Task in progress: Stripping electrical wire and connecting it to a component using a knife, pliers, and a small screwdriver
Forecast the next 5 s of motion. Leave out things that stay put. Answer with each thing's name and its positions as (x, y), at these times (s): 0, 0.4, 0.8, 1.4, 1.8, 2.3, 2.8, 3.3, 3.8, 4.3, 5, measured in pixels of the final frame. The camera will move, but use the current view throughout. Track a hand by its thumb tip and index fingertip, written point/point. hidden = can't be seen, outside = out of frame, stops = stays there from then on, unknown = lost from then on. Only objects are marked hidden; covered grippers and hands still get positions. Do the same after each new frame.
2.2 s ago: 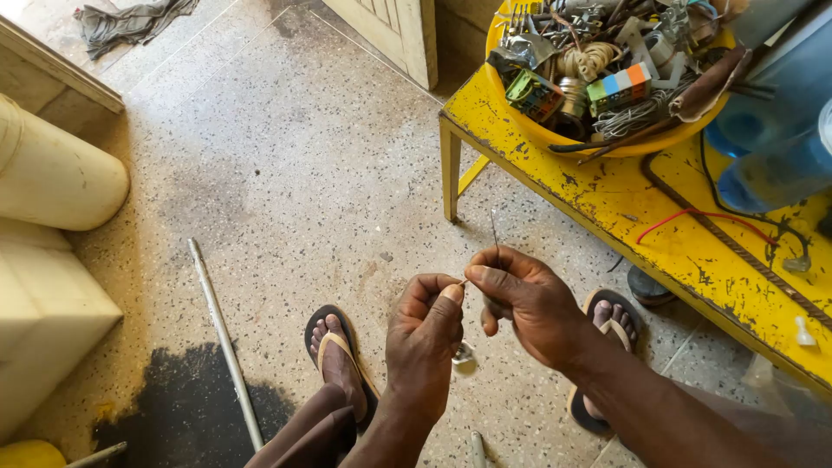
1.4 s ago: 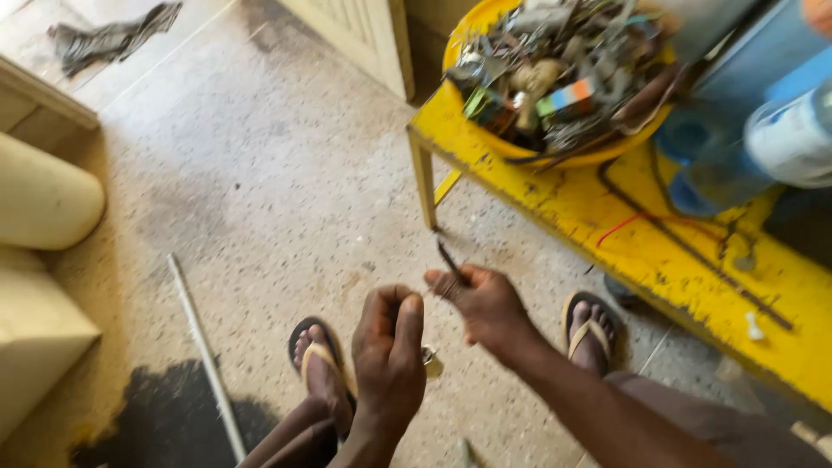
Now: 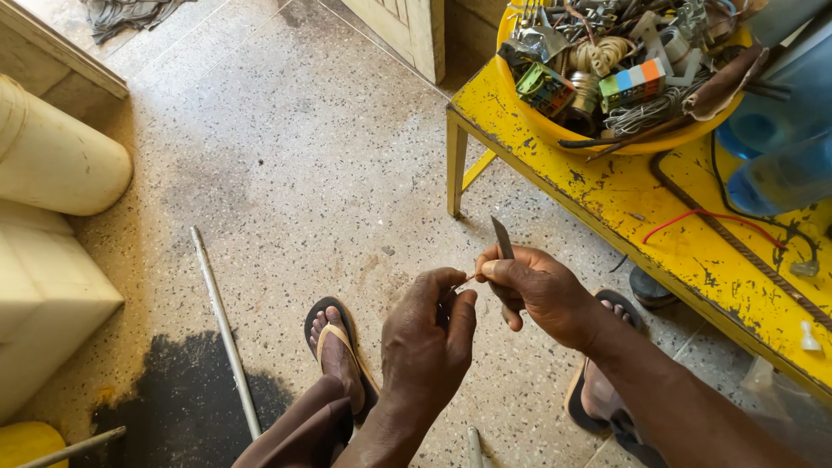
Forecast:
small metal knife blade: (504, 254) (509, 255) (470, 284) (455, 282) (498, 250) (493, 255) (509, 240) hidden hidden hidden (482, 277)
white lamp socket with brown wire: (449, 302) (468, 373) (450, 388) (459, 268) (455, 268) (472, 289) (357, 327) (372, 333) (458, 284) (453, 266) (454, 366)
left hand: (469, 294)/(462, 281) (465, 288)/(472, 298) (447, 282)/(452, 283) (453, 285)/(459, 289) (450, 283)/(454, 289) (468, 290)/(471, 308) (446, 294)/(446, 305) (471, 301)/(469, 309) (446, 296)/(450, 303) (448, 282)/(448, 283) (436, 268)/(441, 270)
right hand: (486, 267)/(478, 279) (478, 267)/(478, 276) (484, 282)/(490, 312) (469, 281)/(470, 308) (485, 271)/(480, 261) (474, 276)/(474, 280) (494, 256)/(472, 253) (487, 278)/(482, 276) (528, 221)/(528, 222) (474, 284)/(462, 277) (455, 292)/(459, 305)

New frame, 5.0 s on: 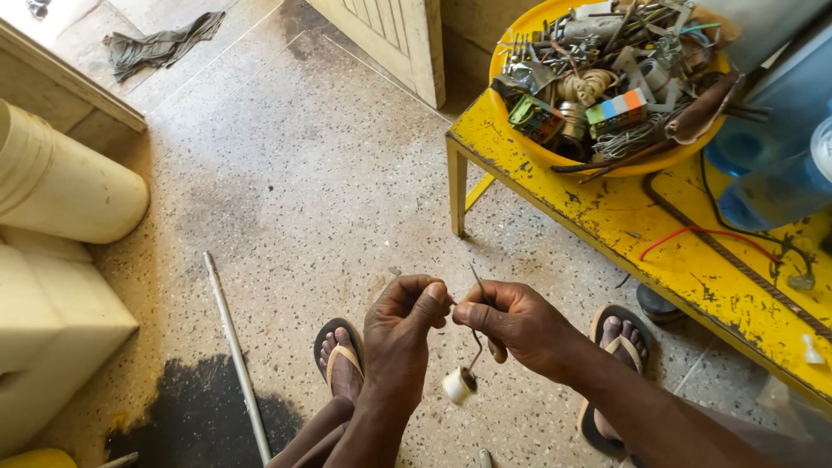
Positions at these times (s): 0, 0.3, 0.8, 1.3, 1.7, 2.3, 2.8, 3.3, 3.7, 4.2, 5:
small metal knife blade: (484, 296) (495, 299) (490, 297) (703, 288) outside hidden hidden (748, 281) (700, 257) (692, 250) (709, 265)
white lamp socket with brown wire: (459, 385) (497, 360) (494, 356) (636, 375) outside outside outside (827, 277) stops
black wire with greenish connector: (770, 239) (770, 239) (770, 239) (770, 239) (770, 239) (770, 239) (770, 227) (584, 271) (534, 305) (555, 321) (604, 323)
left hand: (438, 288)/(443, 290) (374, 272)/(378, 274) (442, 293)/(446, 303) (509, 266)/(548, 267) (624, 281)/(620, 262) (827, 271)/(776, 281) (831, 258)/(805, 265) (608, 323)/(608, 328) (507, 327)/(520, 341) (494, 314)/(514, 321) (548, 349)/(545, 357)
right hand: (457, 311)/(462, 324) (472, 321)/(473, 334) (467, 311)/(469, 327) (675, 304)/(638, 323) outside outside outside (762, 301)/(736, 324) (701, 277)/(717, 261) (742, 266)/(711, 255) (700, 292)/(657, 305)

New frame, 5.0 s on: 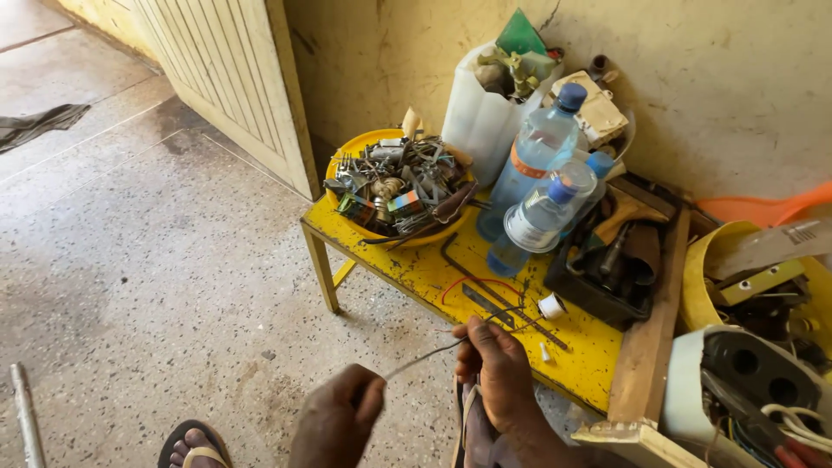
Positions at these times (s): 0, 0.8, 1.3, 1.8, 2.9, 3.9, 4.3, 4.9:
black wire with greenish connector: (424, 356) (361, 419) (349, 387) (362, 356) (382, 393) stops
red-handled pliers: (772, 445) (772, 445) (772, 445) (772, 445) (744, 379) (420, 417) (420, 415) (411, 415)
left hand: (382, 385)/(383, 393) (326, 350)/(339, 344) (355, 362)/(374, 373) (368, 363)/(382, 372) (391, 385)/(408, 391) (375, 408)/(386, 431) (375, 410)/(382, 434) (372, 412)/(388, 426)
right hand: (475, 320)/(454, 335) (385, 425)/(386, 425) (467, 356)/(467, 360) (619, 392)/(627, 375) (783, 373)/(735, 379) (412, 456)/(405, 436) (410, 452)/(422, 428) (408, 455)/(411, 418)

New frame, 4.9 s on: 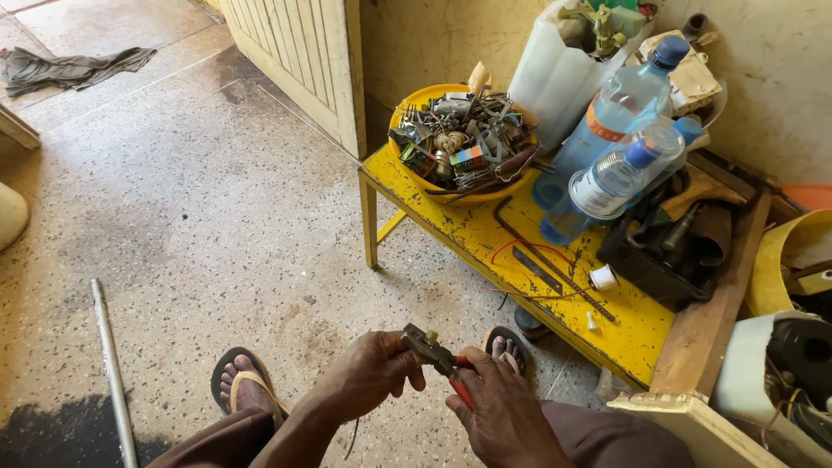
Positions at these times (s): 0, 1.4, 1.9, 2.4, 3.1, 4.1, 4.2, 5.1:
black wire with greenish connector: (429, 339) (443, 328) (430, 319) (404, 403) (396, 311) (404, 322) (403, 321) (309, 403)
left hand: (420, 356)/(435, 370) (427, 345)/(421, 360) (415, 327)/(416, 336) (424, 328)/(451, 333) (403, 318)/(408, 327) (402, 340)/(399, 359) (404, 339)/(403, 357) (413, 341)/(411, 360)
right hand: (448, 401)/(452, 369) (442, 376)/(470, 397) (455, 375)/(458, 336) (455, 390)/(437, 411) (454, 398)/(434, 389) (445, 397)/(432, 382) (444, 395)/(431, 388) (431, 395)/(434, 402)

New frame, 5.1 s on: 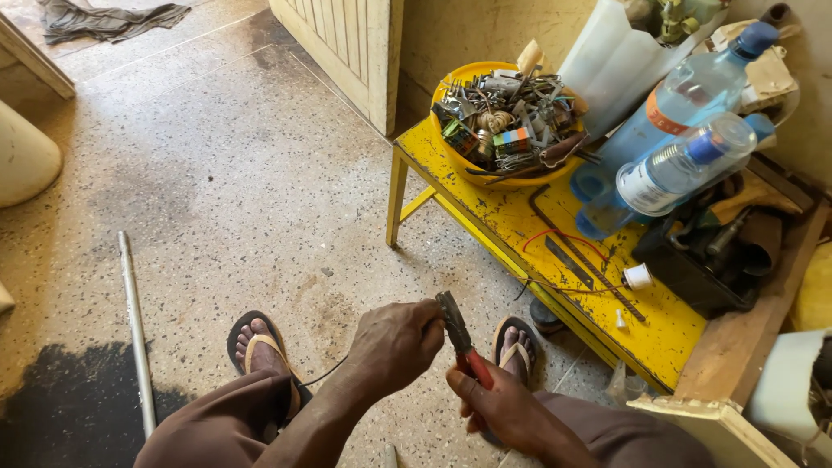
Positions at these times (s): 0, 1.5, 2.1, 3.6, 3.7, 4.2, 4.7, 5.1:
black wire with greenish connector: (331, 369) hidden hidden (435, 319) (442, 317) (461, 314) (413, 428) (414, 425)
red-handled pliers: (467, 351) (484, 353) (493, 348) (484, 349) (485, 350) (487, 347) (479, 357) (478, 359)
left hand: (438, 319)/(434, 338) (451, 312)/(457, 314) (479, 336)/(464, 367) (447, 327)/(443, 315) (446, 321)/(443, 313) (456, 320)/(450, 322) (454, 323)/(456, 343) (450, 326)/(453, 341)
right hand: (450, 374)/(451, 382) (470, 367)/(486, 394) (475, 351)/(498, 390) (469, 364)/(489, 392) (469, 363)/(487, 391) (476, 361)/(479, 391) (471, 380)/(444, 388) (473, 380)/(446, 379)

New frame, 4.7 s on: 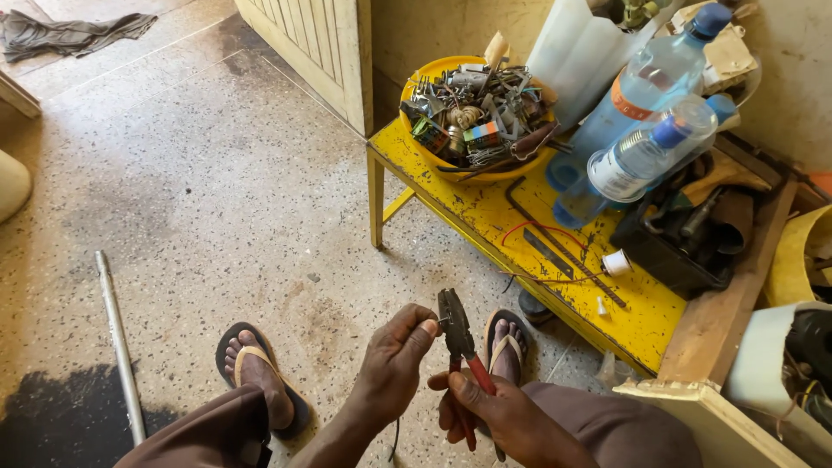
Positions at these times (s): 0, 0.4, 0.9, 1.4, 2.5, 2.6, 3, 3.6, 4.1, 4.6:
red-handled pliers: (463, 354) (462, 356) (451, 351) (453, 368) (476, 373) (478, 374) (474, 375) (466, 371) (458, 355) hidden
left hand: (433, 323)/(436, 343) (430, 325)/(435, 340) (427, 325)/(418, 325) (426, 324)/(422, 341) (441, 325)/(444, 365) (439, 324)/(445, 363) (436, 323)/(444, 360) (431, 338)/(427, 353) (428, 323)/(428, 333) (443, 334)/(444, 342)
right hand: (455, 378)/(429, 387) (457, 378)/(431, 379) (433, 361)/(453, 396) (441, 385)/(460, 413) (465, 388)/(459, 413) (465, 392)/(454, 412) (468, 397)/(447, 396) (456, 392)/(463, 404) (448, 364)/(468, 397) unknown

